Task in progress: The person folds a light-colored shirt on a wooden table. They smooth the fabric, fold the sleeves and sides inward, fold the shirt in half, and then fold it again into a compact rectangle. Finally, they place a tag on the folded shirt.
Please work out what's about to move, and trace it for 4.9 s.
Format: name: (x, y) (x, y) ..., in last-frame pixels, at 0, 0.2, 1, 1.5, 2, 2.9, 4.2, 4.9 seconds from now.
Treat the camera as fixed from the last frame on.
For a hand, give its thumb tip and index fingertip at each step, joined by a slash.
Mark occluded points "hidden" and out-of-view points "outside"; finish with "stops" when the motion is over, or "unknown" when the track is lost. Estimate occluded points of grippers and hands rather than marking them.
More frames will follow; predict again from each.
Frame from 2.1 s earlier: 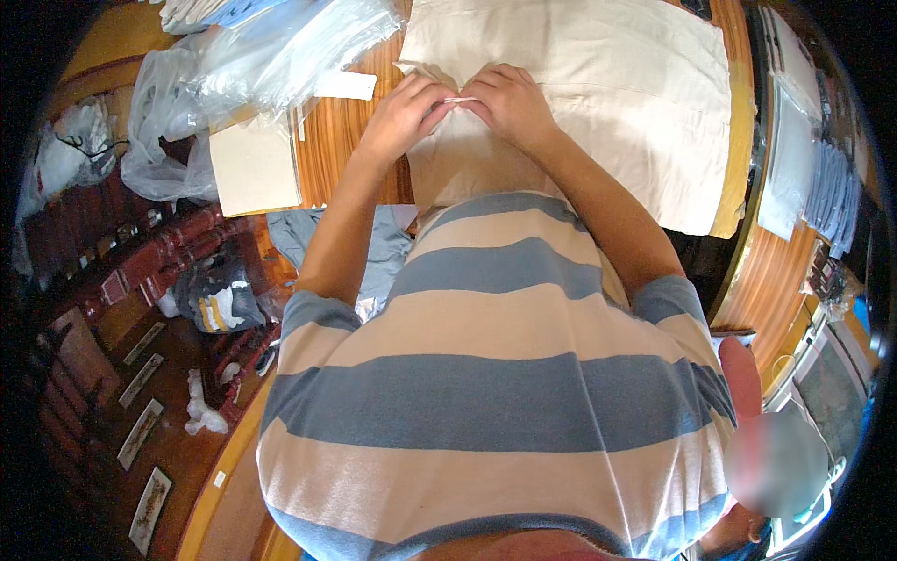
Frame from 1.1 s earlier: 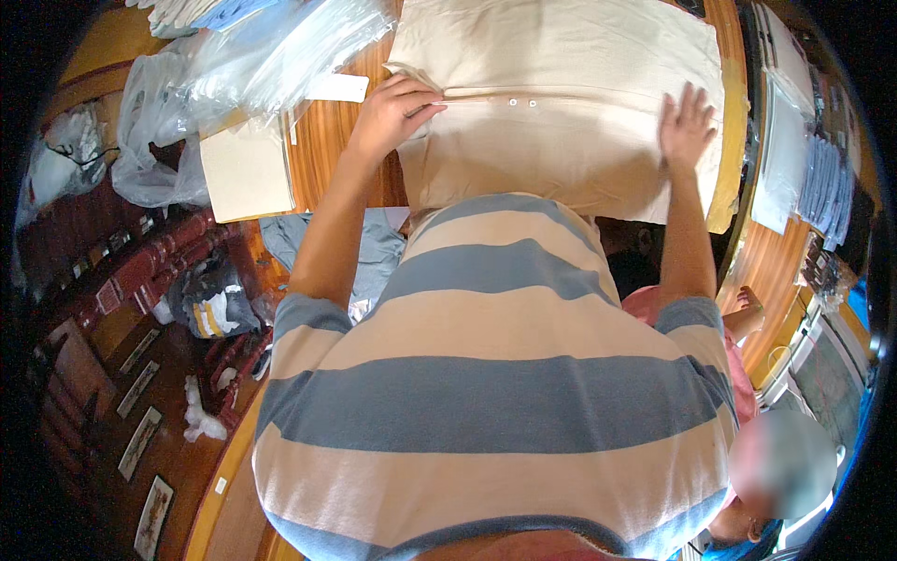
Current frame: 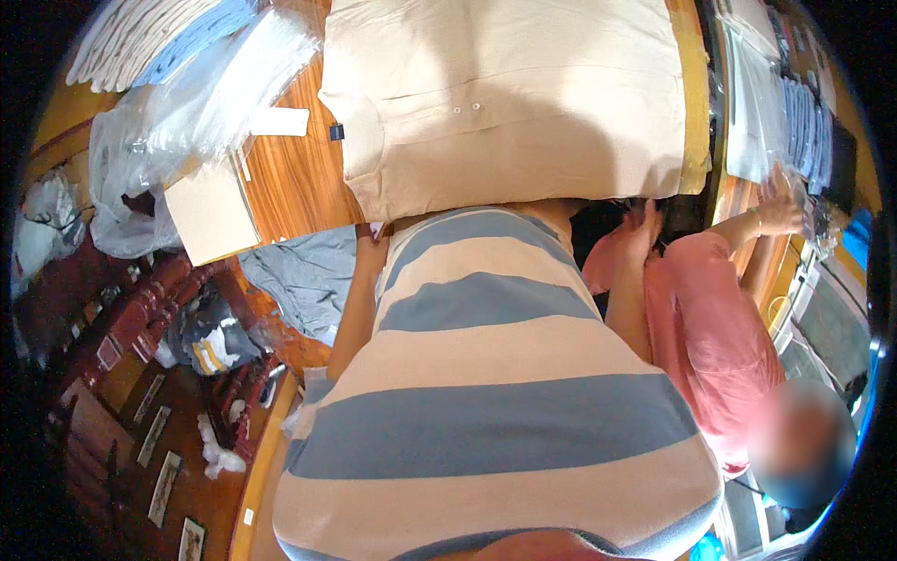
cream long-sleeved shirt: (507, 109) (513, 106) (475, 65) (485, 53) (473, 76) hidden (501, 99) (481, 89)
left hand: (391, 224)/(377, 206) (402, 202)/(394, 193) outside (361, 187)/(341, 188) (287, 188)/(282, 157) unknown
right hand: (652, 201)/(651, 200) (661, 179)/(664, 176) (750, 16)/(727, 3) (644, 118)/(661, 114) (718, 137)/(708, 127) unknown

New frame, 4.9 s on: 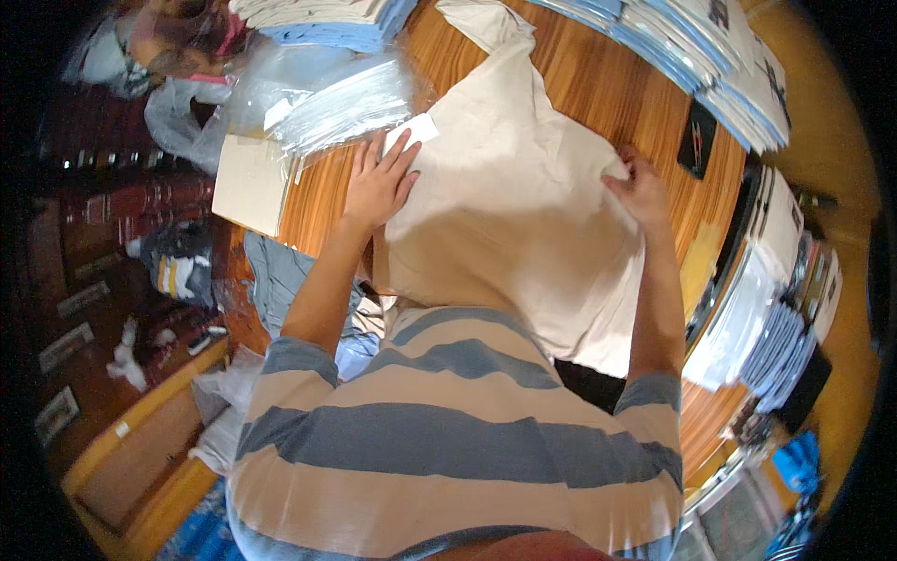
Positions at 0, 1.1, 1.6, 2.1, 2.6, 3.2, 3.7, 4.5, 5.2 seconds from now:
cream long-sleeved shirt: (512, 217) (537, 236) (534, 230) (506, 222) (544, 237) (559, 226) (502, 218) (340, 283) (340, 283)
beige cardboard sheet: (251, 184) (251, 184) (251, 184) (251, 184) (251, 184) (251, 184) (251, 184) (263, 163) (432, 180)
left hand: (416, 176)/(416, 145) (482, 170)/(487, 127) (460, 236)/(464, 195) (376, 239)/(370, 205) (510, 129)/(512, 95) (493, 128)/(498, 93) (421, 251)/(419, 207) (302, 303)/(314, 284) (352, 249)/(360, 219)
right hand: (607, 175)/(622, 158) (649, 231)/(679, 220) (649, 271)/(682, 259) (637, 274)/(676, 261) (630, 278)/(672, 265) (666, 230)/(696, 215) (658, 271)/(699, 269) (283, 185)/(278, 164) (497, 211)/(517, 173)

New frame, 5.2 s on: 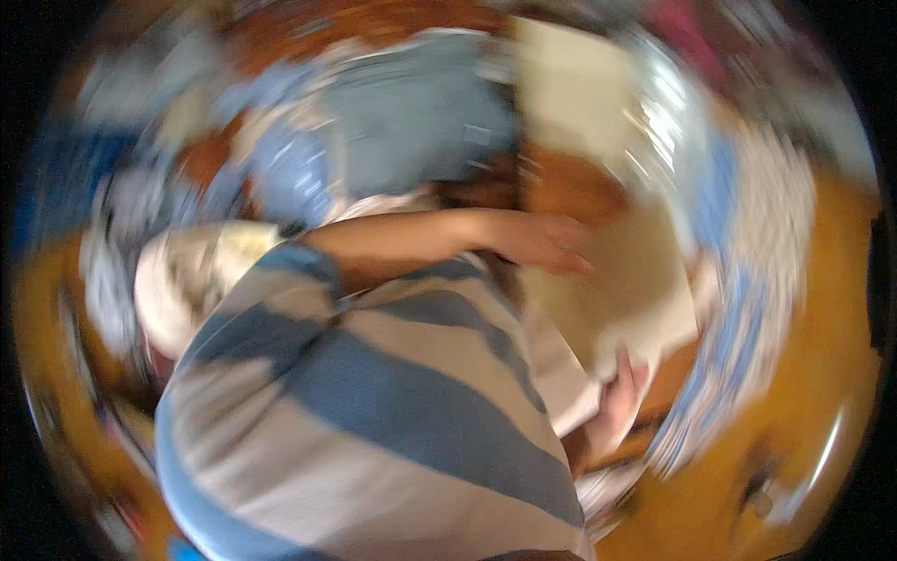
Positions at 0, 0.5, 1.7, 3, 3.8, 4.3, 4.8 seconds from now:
cream long-sleeved shirt: (568, 393) (576, 342) (610, 374) (610, 374) (596, 398) (601, 390) (611, 380)
beige cardboard sheet: (617, 288) (557, 401) (562, 303) (571, 242) stops
left hand: (583, 272)/(596, 257) (584, 258)/(613, 252) (534, 272)/(578, 257) (424, 275)/(434, 256) (550, 269)/(541, 266) (586, 337)/(606, 332) (589, 335)/(611, 337)
right hand: (621, 350)/(634, 340) (542, 427)/(540, 422) (563, 342)/(558, 340) (472, 421)/(467, 414) (528, 456)/(523, 445) (571, 413)/(577, 416) (589, 417)/(598, 422)

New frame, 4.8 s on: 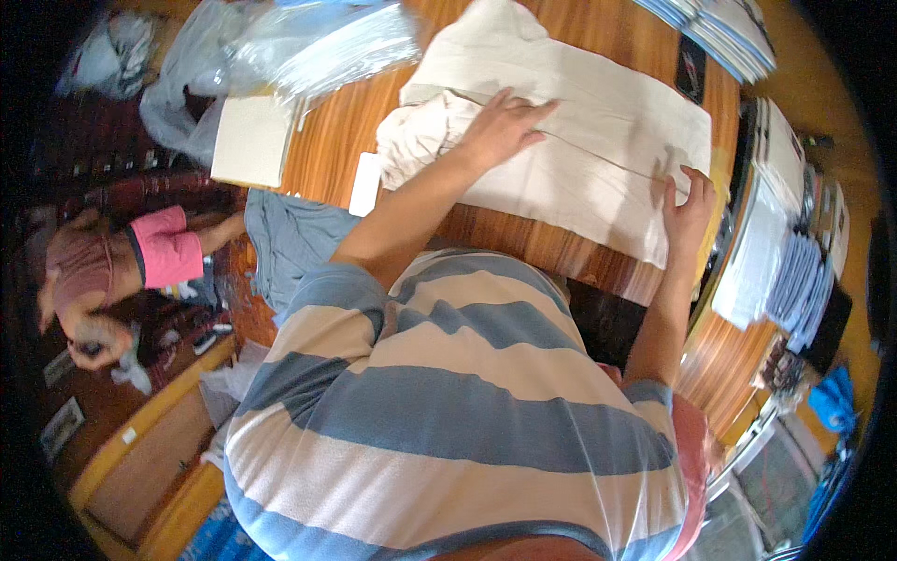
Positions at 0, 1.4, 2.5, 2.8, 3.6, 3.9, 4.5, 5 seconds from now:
cream long-sleeved shirt: (554, 140) (508, 105) (543, 122) (528, 127) (529, 134) (542, 149) stops
left hand: (541, 134)/(554, 106) (427, 168)/(418, 119) (405, 169)/(402, 123) (409, 176)/(403, 125) (397, 186)/(408, 120) (393, 184)/(409, 128) (376, 187)/(397, 146) (440, 61)/(421, 64)
right hand: (669, 176)/(681, 167) outside/(533, 6) (666, 228)/(692, 217) (534, 34)/(551, 26) (643, 219)/(637, 208) (618, 227)/(618, 218) (637, 272)/(658, 254) (692, 149)/(703, 149)

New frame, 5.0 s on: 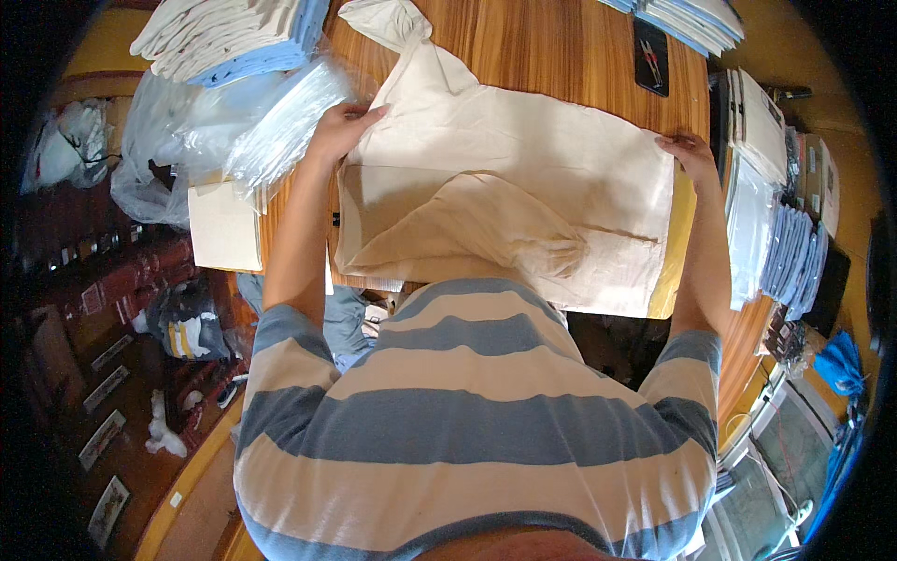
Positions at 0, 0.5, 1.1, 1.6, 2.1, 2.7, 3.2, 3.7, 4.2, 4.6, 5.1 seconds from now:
cream long-sleeved shirt: (505, 196) (505, 232) (481, 227) (478, 240) (505, 237) (517, 209) (518, 213) (516, 224) (506, 210) (494, 202) (476, 218)
left hand: (380, 112)/(364, 116) (334, 199)/(335, 201) (373, 227)/(357, 222) (352, 223)/(352, 217) (409, 229)/(386, 193) (435, 178)/(429, 141) (462, 233)/(459, 222) (450, 207)/(454, 170) (435, 202)/(436, 168) (359, 278)/(360, 258) (397, 217)/(414, 186)
right hand: (661, 140)/(674, 134) (678, 264)/(683, 258) (568, 125)/(572, 116) (399, 343)/(382, 333) (621, 234)/(648, 210) (627, 213)/(657, 192) (632, 282)/(636, 269) (625, 235)/(647, 207) (611, 257)/(628, 249) (439, 289)/(448, 274) (500, 258)/(485, 253)

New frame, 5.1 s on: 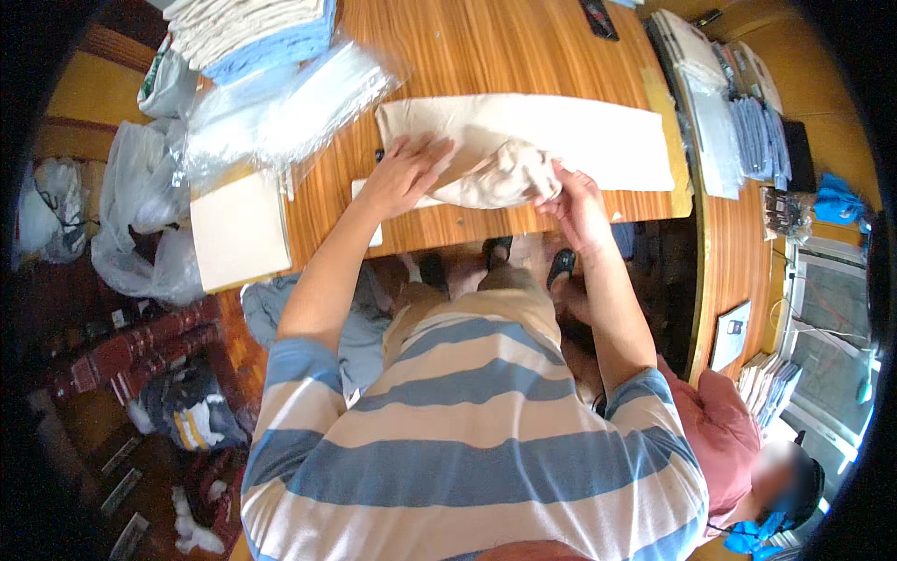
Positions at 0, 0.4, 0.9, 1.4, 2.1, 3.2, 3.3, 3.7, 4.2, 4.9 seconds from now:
cream long-sleeved shirt: (519, 147) (529, 148) (536, 149) (540, 147) (546, 121) (534, 108) (534, 105) (540, 108) (519, 96) (532, 129)
beige cardboard sheet: hidden hidden hidden hidden hidden (550, 2) (550, 2) (550, 2) (550, 2) (582, 35)
left hand: (436, 175)/(449, 142) (447, 170)/(447, 128) (432, 145)/(417, 135) (461, 137)/(454, 115) (475, 85)/(474, 50) (609, 226)/(616, 204) (615, 226)/(620, 205) (558, 148)/(569, 148) (562, 183)/(563, 127) (518, 163)/(524, 181)
right hand: (555, 169)/(537, 174) (571, 128)/(586, 136) (590, 108)/(587, 111) (590, 121)/(594, 119) (622, 156)/(636, 136) (625, 233)/(623, 179) (625, 231)/(622, 182) (622, 127)/(615, 124) (563, 93)/(568, 96) (594, 197)/(588, 153)

